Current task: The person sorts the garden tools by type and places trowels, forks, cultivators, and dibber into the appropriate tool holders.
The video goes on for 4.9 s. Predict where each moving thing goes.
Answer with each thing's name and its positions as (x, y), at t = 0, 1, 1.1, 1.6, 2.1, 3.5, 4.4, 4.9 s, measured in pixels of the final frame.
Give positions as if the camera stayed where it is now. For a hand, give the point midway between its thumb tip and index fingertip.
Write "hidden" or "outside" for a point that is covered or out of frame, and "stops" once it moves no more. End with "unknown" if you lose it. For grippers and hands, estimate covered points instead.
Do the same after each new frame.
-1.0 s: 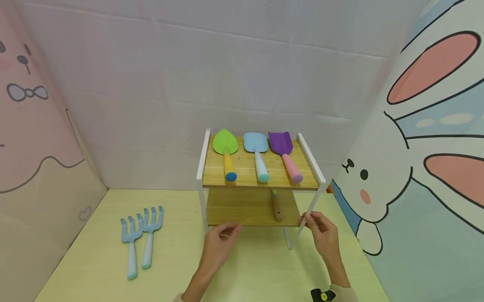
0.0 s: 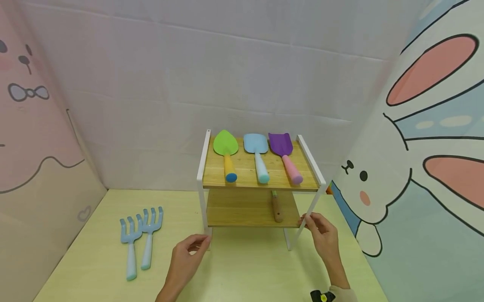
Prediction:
left hand: (209, 238) (183, 239) (180, 239) (166, 239) (152, 242) (149, 251) (155, 252) (158, 254)

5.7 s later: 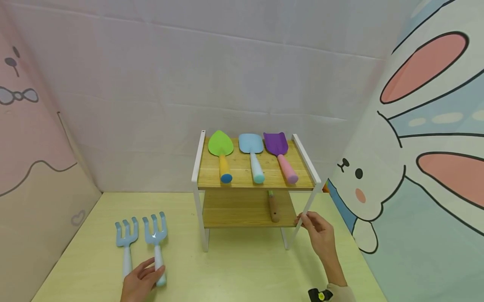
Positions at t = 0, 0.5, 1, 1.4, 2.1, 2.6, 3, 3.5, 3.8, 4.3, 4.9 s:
light blue garden fork: (157, 247) (160, 249) (163, 250) (167, 254) (181, 259) (198, 260) (208, 254) (219, 242) (223, 234) (230, 223) (234, 212)
left hand: (158, 262) (161, 265) (165, 268) (172, 269) (184, 273) (198, 275) (208, 272) (218, 260) (223, 254) (230, 238) (234, 224)

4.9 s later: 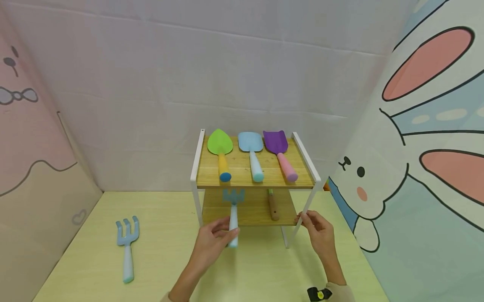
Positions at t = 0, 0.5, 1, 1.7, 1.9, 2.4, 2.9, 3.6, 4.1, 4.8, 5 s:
light blue garden fork: (234, 211) (238, 205) (242, 201) (246, 199) stops
left hand: (234, 224) (238, 215) (242, 210) (247, 207) (248, 207) (250, 208) (248, 208) (240, 214) (234, 221) (220, 231) (214, 235)

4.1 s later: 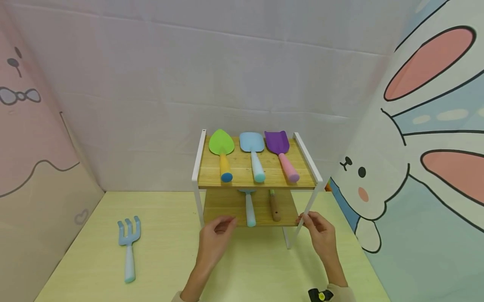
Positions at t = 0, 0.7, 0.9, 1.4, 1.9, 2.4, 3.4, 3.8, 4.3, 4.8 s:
left hand: (235, 221) (221, 232) (215, 235) (200, 242) (187, 247) (172, 250) (131, 254) (126, 255) stops

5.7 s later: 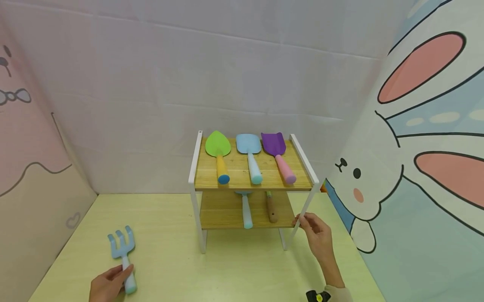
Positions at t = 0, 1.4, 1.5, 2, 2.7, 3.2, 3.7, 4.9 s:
light blue garden fork: (125, 259) (137, 262) (139, 263) (149, 265) (166, 268) (184, 266) (200, 260) (219, 230)
left hand: (127, 268) (140, 271) (141, 272) (149, 273) (164, 278) (181, 275) (197, 268) (220, 240)

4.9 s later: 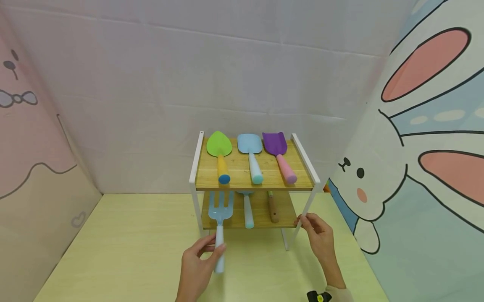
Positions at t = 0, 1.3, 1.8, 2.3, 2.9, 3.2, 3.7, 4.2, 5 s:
light blue garden fork: (220, 229) (225, 204) (226, 202) (226, 200) (223, 197) (222, 196) (222, 196) (223, 200) (223, 202)
left hand: (221, 239) (226, 209) (230, 209) (228, 211) (226, 209) (225, 208) (227, 206) (229, 209) (225, 225)

